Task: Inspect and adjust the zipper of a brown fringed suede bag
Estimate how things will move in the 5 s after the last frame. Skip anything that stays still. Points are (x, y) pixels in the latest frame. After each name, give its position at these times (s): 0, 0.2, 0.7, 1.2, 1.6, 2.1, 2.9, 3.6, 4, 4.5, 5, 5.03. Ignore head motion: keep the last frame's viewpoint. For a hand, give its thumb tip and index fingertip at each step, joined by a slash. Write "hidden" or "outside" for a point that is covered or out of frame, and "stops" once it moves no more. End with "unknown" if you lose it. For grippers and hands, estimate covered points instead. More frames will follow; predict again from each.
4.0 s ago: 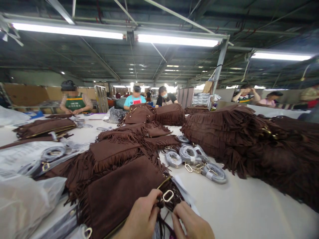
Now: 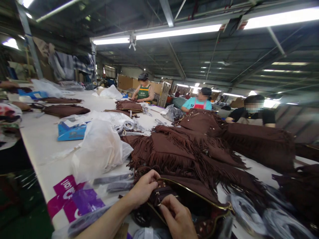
brown fringed suede bag: (184, 202) (186, 203) (188, 205) (184, 201) (186, 200) (184, 203) (187, 209) (183, 201) stops
left hand: (157, 187)/(160, 182) (158, 189)/(167, 181) (161, 209)/(167, 202) (160, 193)/(164, 203) (171, 208)/(169, 214) (180, 221)/(174, 220) (179, 221)/(172, 221) (175, 203)/(168, 206) (173, 204)/(168, 206) (172, 204)/(167, 207) stops
right hand: (160, 204)/(161, 212) (160, 207)/(158, 205) (164, 206)/(163, 211) (174, 196)/(173, 201) (183, 190)/(178, 197) (178, 192)/(174, 198) outside (181, 200)/(179, 209) (176, 204)/(173, 213) (174, 203)/(172, 214) stops

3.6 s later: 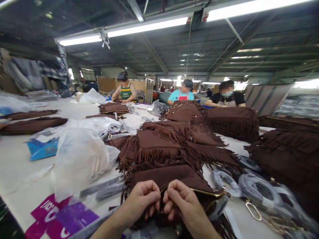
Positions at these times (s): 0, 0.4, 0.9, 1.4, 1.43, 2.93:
coiled strap wrapped in plastic: (145, 232) (145, 232) hidden hidden hidden (167, 215)
left hand: (163, 194)/(158, 198) (161, 195)/(158, 198) (161, 195)/(157, 200) (160, 193)/(157, 199) (160, 194)/(157, 199) (155, 198)/(166, 206)
right hand: (167, 189)/(168, 198) (164, 194)/(163, 203) (162, 194)/(163, 204) (163, 194)/(163, 204) (162, 194)/(163, 204) (175, 236)/(179, 231)

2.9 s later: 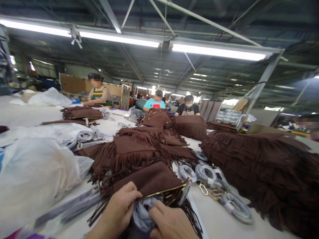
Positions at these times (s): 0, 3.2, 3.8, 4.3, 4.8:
brown fringed suede bag: (150, 189) (148, 211) (152, 178) (133, 155) (131, 157)
left hand: (134, 200)/(143, 204) outside (137, 162)/(133, 160) (119, 146)/(118, 145) (135, 188)/(143, 185)
right hand: (152, 231)/(155, 225) (203, 212)/(211, 226) unknown

